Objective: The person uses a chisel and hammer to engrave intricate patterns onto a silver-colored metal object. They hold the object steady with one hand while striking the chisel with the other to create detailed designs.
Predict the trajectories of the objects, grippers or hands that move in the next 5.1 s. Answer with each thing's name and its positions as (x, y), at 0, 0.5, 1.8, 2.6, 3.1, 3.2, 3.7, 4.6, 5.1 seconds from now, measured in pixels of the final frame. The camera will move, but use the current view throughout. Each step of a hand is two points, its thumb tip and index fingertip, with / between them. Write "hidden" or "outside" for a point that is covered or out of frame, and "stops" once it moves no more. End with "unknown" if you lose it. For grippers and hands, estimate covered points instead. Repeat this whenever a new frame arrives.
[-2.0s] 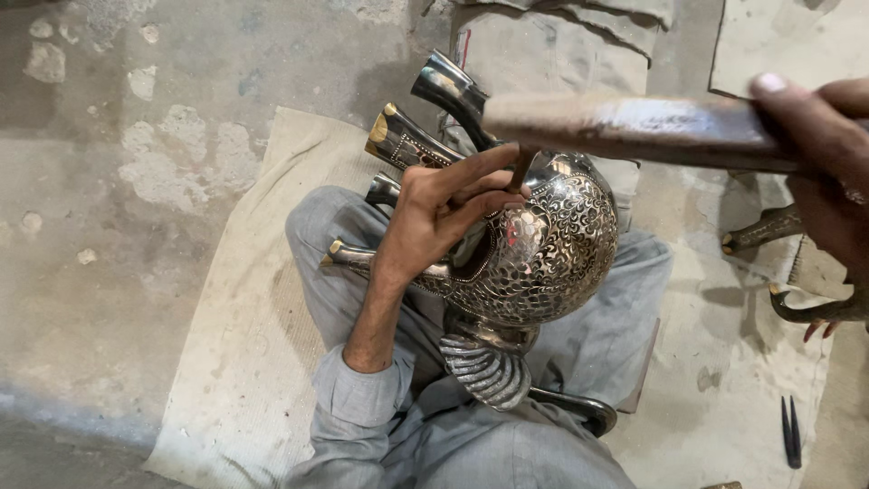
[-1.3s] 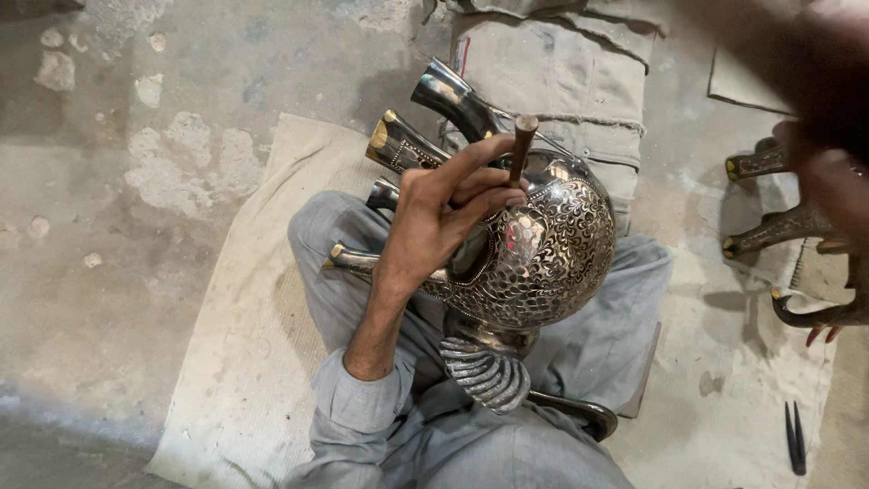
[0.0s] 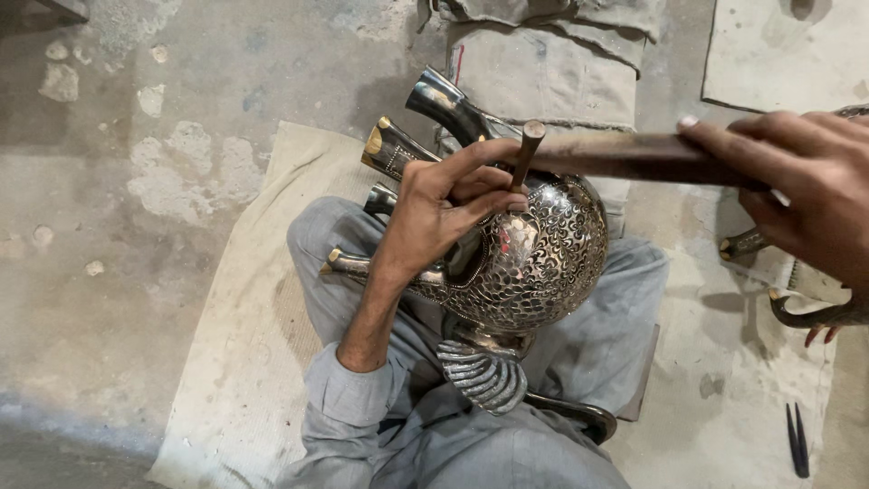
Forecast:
small metal chisel: (525, 156) (521, 151) (529, 158) (535, 163) (538, 164) (538, 164) (538, 164) (550, 157) (548, 153)
wooden mallet stick: (659, 158) (697, 106) (749, 83) (794, 84) (787, 90) (684, 130) (684, 133) (769, 111) (678, 117)
left hand: (514, 198)/(517, 141) (514, 194)/(513, 137) (511, 199)/(518, 143) (512, 199)/(523, 144) (514, 202)/(529, 147) (513, 201)/(529, 147) (515, 203)/(530, 148) (520, 198)/(543, 136) (519, 195)/(536, 134)
right hand: (738, 181)/(698, 119) (776, 149)/(753, 73) (779, 147)/(762, 81) (802, 170)/(776, 106) (802, 172)/(783, 110) (793, 179)/(775, 115) (794, 186)/(777, 116) (778, 188)/(752, 130) (784, 170)/(775, 114)

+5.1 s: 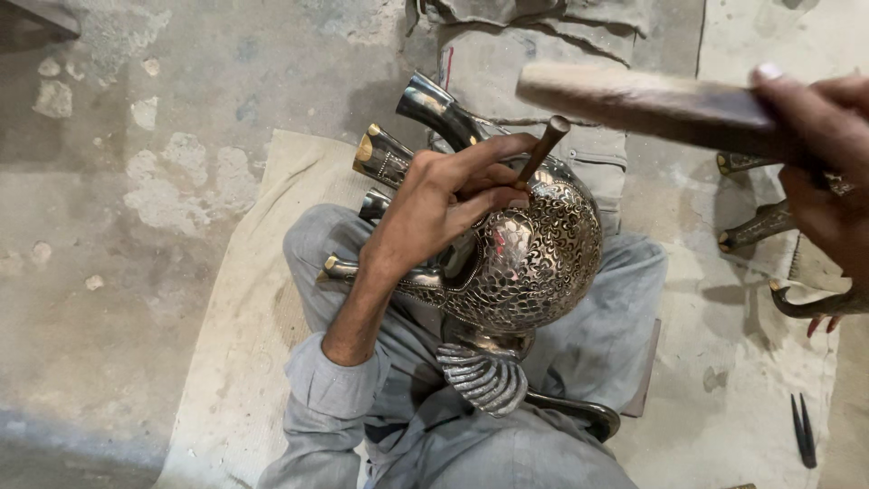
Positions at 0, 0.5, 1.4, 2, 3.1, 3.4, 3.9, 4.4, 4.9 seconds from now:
small metal chisel: (542, 152) (538, 163) (564, 204) (557, 198) (563, 174) (563, 175) (564, 173) (565, 178) (559, 189)
wooden mallet stick: (672, 111) (674, 142) (834, 218) (813, 173) (666, 208) (660, 211) (750, 124) (728, 182) (688, 190)
left hand: (515, 196)/(529, 134) (510, 198)/(533, 142) (521, 220)/(565, 186) (518, 218)/(559, 182) (527, 210)/(565, 158) (525, 207)/(563, 157) (527, 204)/(562, 157) (525, 207)/(563, 161) (525, 214)/(567, 169)
right hand: (780, 161)/(769, 106) (735, 216)/(729, 141) (754, 237)/(773, 214) (764, 237)/(786, 184) (703, 281)/(718, 210) (723, 271)/(713, 201) (779, 240)/(791, 162) (780, 244)/(798, 166) (771, 259)/(789, 180)

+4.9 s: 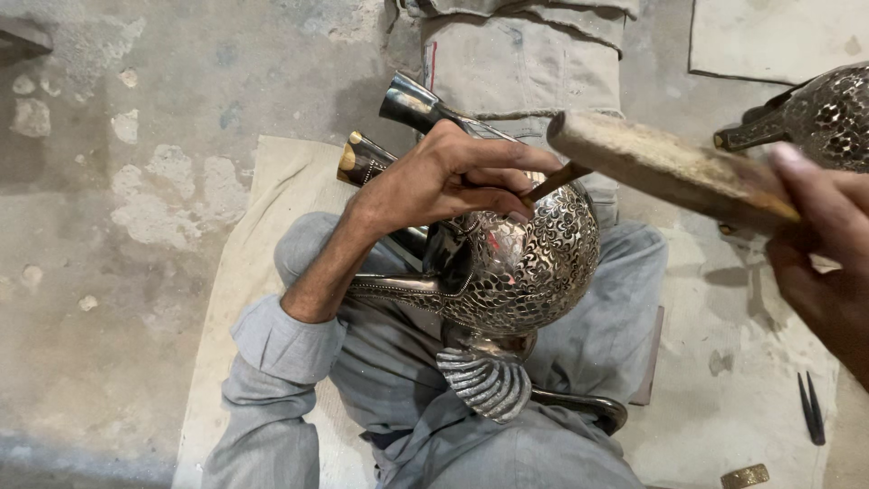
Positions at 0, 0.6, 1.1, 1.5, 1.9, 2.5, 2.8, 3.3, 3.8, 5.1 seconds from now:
small metal chisel: (554, 182) (561, 183) (564, 185) (568, 187) (569, 187) (567, 184) (568, 174) (575, 190) (573, 187) (578, 193)
wooden mallet stick: (686, 174) (826, 149) (834, 189) (724, 185) (703, 195) (825, 208) (680, 169) (782, 213) (807, 211) (704, 185)
left hand: (521, 209)/(561, 162) (520, 211)/(560, 167) (521, 208)/(561, 170) (523, 210)/(567, 171) (525, 213)/(572, 170) (525, 213)/(568, 169) (528, 206)/(572, 159) (528, 209)/(578, 169) (525, 210)/(572, 167) (536, 223)/(580, 175)
right hand: (773, 239)/(789, 159) (758, 237)/(772, 183) (763, 241)/(764, 190) (772, 240)/(793, 166) (763, 247)/(787, 195) (752, 247)/(768, 213) (713, 247)/(725, 161) (744, 225)/(765, 216) (707, 215)/(741, 171) (739, 268)/(776, 186)

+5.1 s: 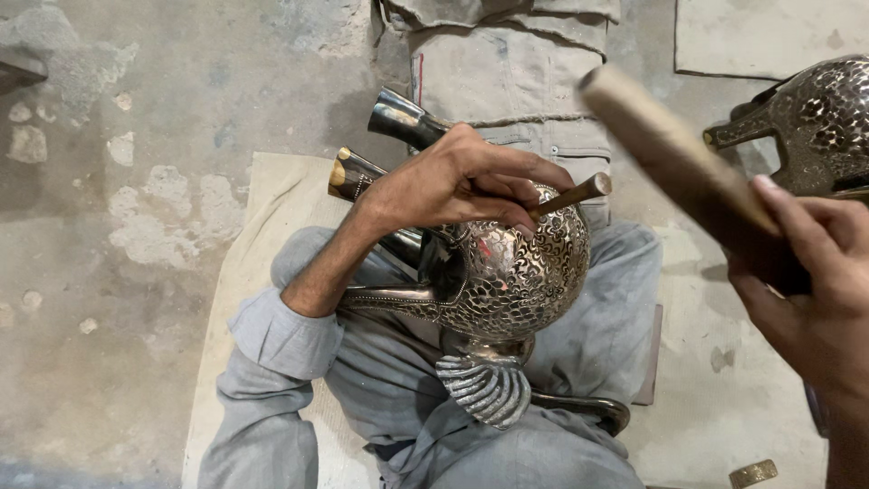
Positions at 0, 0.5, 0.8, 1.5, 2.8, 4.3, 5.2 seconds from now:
small metal chisel: (570, 197) (570, 195) (570, 195) (569, 204) (571, 209) (572, 199) (586, 254)
wooden mallet stick: (695, 183) (735, 185) (780, 212) (699, 220) (720, 227) (671, 215) (804, 330)
left hand: (530, 228)/(571, 179) (530, 227)/(574, 176) (529, 229)/(573, 179) (525, 230)/(570, 183) (523, 232)/(572, 191) (530, 229)/(577, 186) (528, 248)/(583, 231)
right hand: (735, 264)/(766, 182) (758, 261)/(802, 189) (745, 256)/(776, 194) (740, 263)/(774, 195) (727, 263)/(746, 243) (700, 285)/(724, 231) (718, 279)/(742, 265)

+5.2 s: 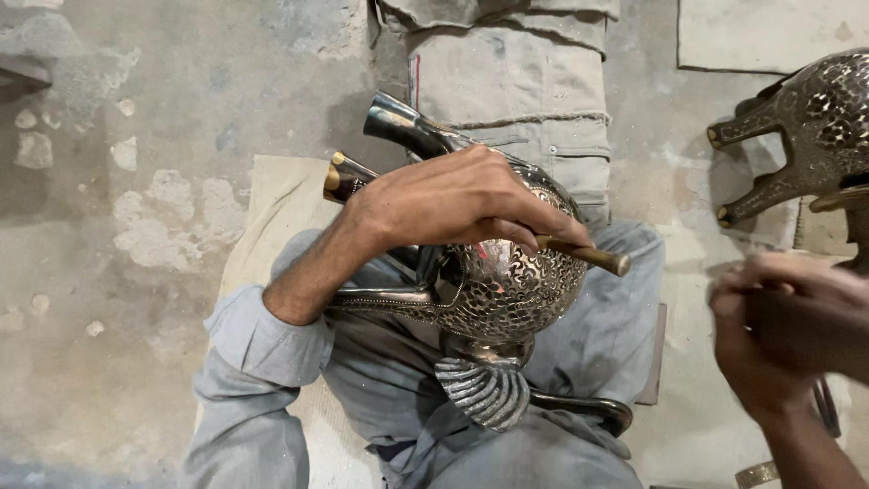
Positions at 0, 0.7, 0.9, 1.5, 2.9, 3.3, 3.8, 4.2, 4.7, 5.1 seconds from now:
small metal chisel: (587, 254) (579, 230) (573, 223) (464, 222) (460, 224) (463, 222) (456, 225) (456, 229) (456, 222) (459, 221)
wooden mallet stick: (812, 330) (803, 292) (671, 232) (627, 193) (436, 77) (525, 144) (495, 147) (508, 157) (525, 122) (512, 72)
left hand: (528, 249)/(583, 231) (531, 238)/(580, 207) (525, 234)/(573, 203) (485, 247)/(461, 202) (481, 243)/(459, 208) (480, 242)/(455, 210) (479, 244)/(443, 209) (482, 243)/(450, 210) stops
right hand: (723, 278)/(747, 264) (716, 256)/(747, 247) (695, 260)/(717, 230) (710, 238)/(693, 167) (608, 111)/(521, 71) (642, 99)/(577, 73) (615, 121)/(563, 66) (627, 117)/(533, 75) (652, 90)/(563, 53) (683, 81)/(610, 15)

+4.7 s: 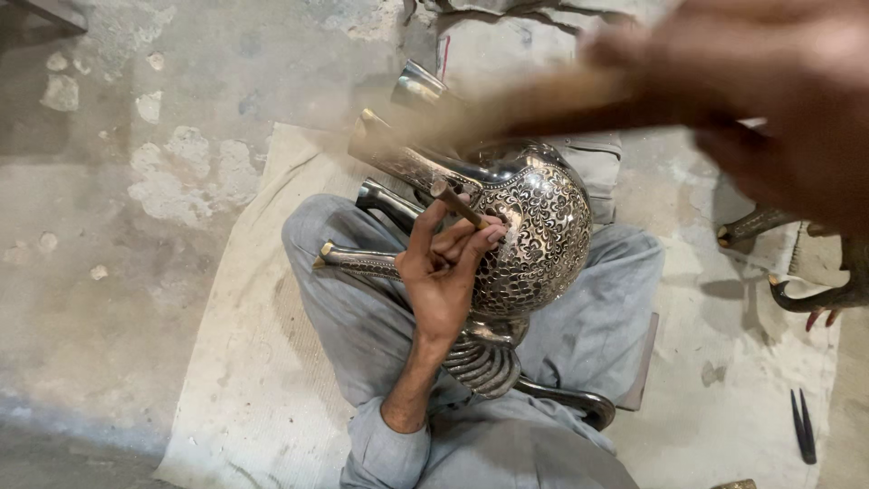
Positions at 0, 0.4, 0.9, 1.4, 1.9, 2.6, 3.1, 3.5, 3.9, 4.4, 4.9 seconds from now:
small metal chisel: (463, 209) (466, 208) (467, 205) (469, 202) (472, 201) (477, 207) (474, 202) (483, 197) (481, 195) (467, 195) (461, 199)
wooden mallet stick: (543, 109) (535, 61) (549, 85) (555, 96) (548, 124) (535, 140) (551, 94) (573, 105) (643, 49) (565, 108) (579, 65)
left hand: (485, 231)/(458, 195) (487, 231)/(459, 193) (489, 231)/(462, 191) (491, 230)/(463, 190) (493, 230)/(465, 190) (494, 232)/(468, 190) (489, 225)/(470, 186) (494, 228)/(480, 180) (491, 225)/(481, 182) (487, 222)/(465, 182) (483, 223)/(460, 184)
right hand: (666, 90)/(587, 44) (697, 85)/(635, 13) (713, 91)/(637, 15) (705, 89)/(634, 53) (671, 111)/(605, 44) (645, 99)/(578, 62) (692, 114)/(636, 51) (686, 113)/(639, 58) (675, 117)/(630, 81) (703, 109)/(635, 60) (694, 102)/(668, 55)

